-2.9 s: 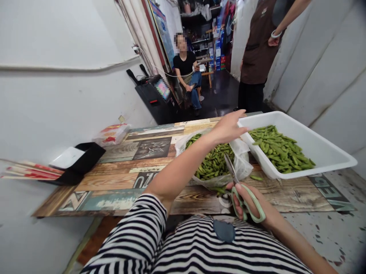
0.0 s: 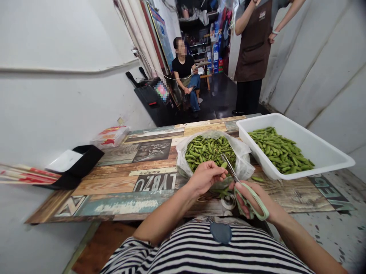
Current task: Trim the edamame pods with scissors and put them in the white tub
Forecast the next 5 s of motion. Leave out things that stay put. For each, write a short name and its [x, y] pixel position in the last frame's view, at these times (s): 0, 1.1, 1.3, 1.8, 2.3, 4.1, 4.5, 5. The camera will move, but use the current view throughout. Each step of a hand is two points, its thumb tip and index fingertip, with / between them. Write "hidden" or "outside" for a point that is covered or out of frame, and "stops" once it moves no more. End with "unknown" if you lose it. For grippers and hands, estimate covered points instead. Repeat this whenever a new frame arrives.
handful of green edamame pods: [223, 166] [222, 162] [206, 149] [211, 153] [216, 157] hidden hidden [216, 155]
left hand: [227, 169]/[217, 172] [225, 163]/[221, 163] [213, 152]/[211, 148] [216, 146]/[213, 146] [227, 162]/[219, 159] unknown
right hand: [234, 182]/[236, 196] [229, 186]/[235, 196] [233, 180]/[229, 185] [232, 180]/[233, 190] [231, 182]/[230, 189] stops

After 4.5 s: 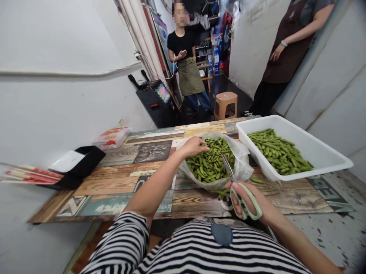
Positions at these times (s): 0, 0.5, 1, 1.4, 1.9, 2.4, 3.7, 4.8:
handful of green edamame pods: hidden [215, 156] [215, 157] [214, 158] [192, 146] [196, 153] [209, 155] [211, 160]
left hand: [209, 150]/[205, 151] [226, 163]/[221, 167] [224, 159]/[218, 163] [224, 159]/[219, 161] [196, 145]/[196, 143] [200, 157]/[202, 155] [220, 161]/[218, 161] [221, 157]/[215, 158]
right hand: [230, 181]/[226, 188] [231, 183]/[227, 189] [232, 180]/[227, 187] [230, 181]/[224, 187] [230, 182]/[228, 190] [229, 185]/[230, 196] [228, 187]/[228, 192] [228, 178]/[224, 187]

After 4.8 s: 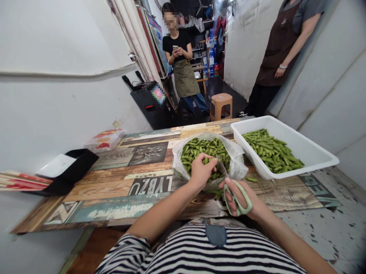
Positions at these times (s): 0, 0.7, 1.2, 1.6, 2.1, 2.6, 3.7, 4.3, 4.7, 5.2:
handful of green edamame pods: [207, 161] [206, 162] [205, 162] [206, 166] [209, 164] [214, 165] [199, 150] [210, 164] [203, 158] [206, 165]
left hand: [216, 158]/[211, 159] [200, 155]/[195, 156] [208, 165]/[211, 164] [212, 165]/[213, 167] [212, 161]/[208, 161] [214, 164]/[210, 165] [205, 151]/[206, 151] [218, 161]/[214, 165] [214, 158]/[209, 160] [212, 162]/[210, 166]
right hand: [224, 178]/[220, 187] [229, 180]/[223, 186] [223, 185]/[226, 197] [221, 186]/[218, 191] [221, 183]/[219, 192] [221, 180]/[217, 187] [223, 183]/[220, 191] [221, 181]/[219, 190] [225, 183]/[224, 191] [222, 187]/[224, 194]

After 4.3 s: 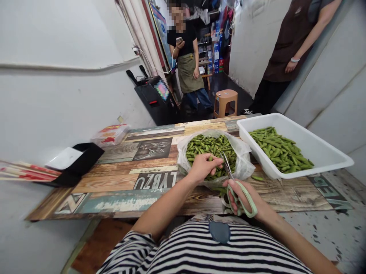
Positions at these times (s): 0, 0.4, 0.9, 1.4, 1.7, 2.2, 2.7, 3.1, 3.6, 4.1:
handful of green edamame pods: [216, 161] [209, 155] [212, 162] [212, 157] [211, 154] [215, 162] [216, 161] [218, 160] [219, 166] hidden
left hand: [224, 159]/[219, 162] [220, 156]/[215, 157] [218, 160]/[215, 163] [201, 154]/[204, 153] [217, 155]/[214, 159] [218, 166]/[214, 169] [221, 163]/[215, 166] [222, 156]/[215, 157] [225, 161]/[217, 166] [256, 130]/[261, 117]
right hand: [227, 178]/[224, 188] [231, 181]/[229, 189] [228, 185]/[229, 192] [231, 182]/[232, 194] [230, 182]/[227, 188] [229, 189]/[227, 193] [231, 182]/[232, 190] [232, 182]/[226, 189] [228, 180]/[228, 194] [235, 181]/[229, 188]

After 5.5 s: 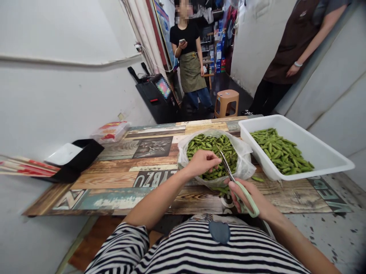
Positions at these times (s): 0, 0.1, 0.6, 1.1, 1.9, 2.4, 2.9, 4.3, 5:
left hand: [223, 161]/[219, 166] [223, 160]/[219, 165] [221, 156]/[218, 157] [214, 152]/[210, 152] [221, 153]/[218, 155] [226, 168]/[222, 167] [225, 158]/[221, 158] [227, 160]/[224, 164] [224, 158]/[222, 158]
right hand: [227, 182]/[226, 190] [227, 182]/[229, 192] [231, 181]/[229, 193] [229, 180]/[226, 187] [233, 183]/[227, 186] [228, 186]/[231, 195] [234, 179]/[227, 188] [230, 183]/[231, 191] [236, 179]/[229, 185]

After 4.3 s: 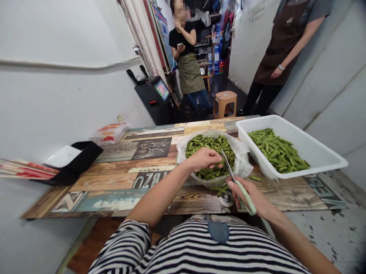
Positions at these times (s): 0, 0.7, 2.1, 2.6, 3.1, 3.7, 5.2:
left hand: [225, 160]/[222, 164] [222, 158]/[220, 158] [221, 161]/[219, 162] [218, 165]/[220, 163] [224, 155]/[219, 156] [224, 154]/[217, 153] [221, 162]/[219, 163]
right hand: [228, 182]/[229, 190] [234, 178]/[227, 184] [230, 182]/[227, 187] [229, 187]/[230, 193] [234, 177]/[227, 184] [228, 178]/[226, 187] [227, 181]/[228, 192]

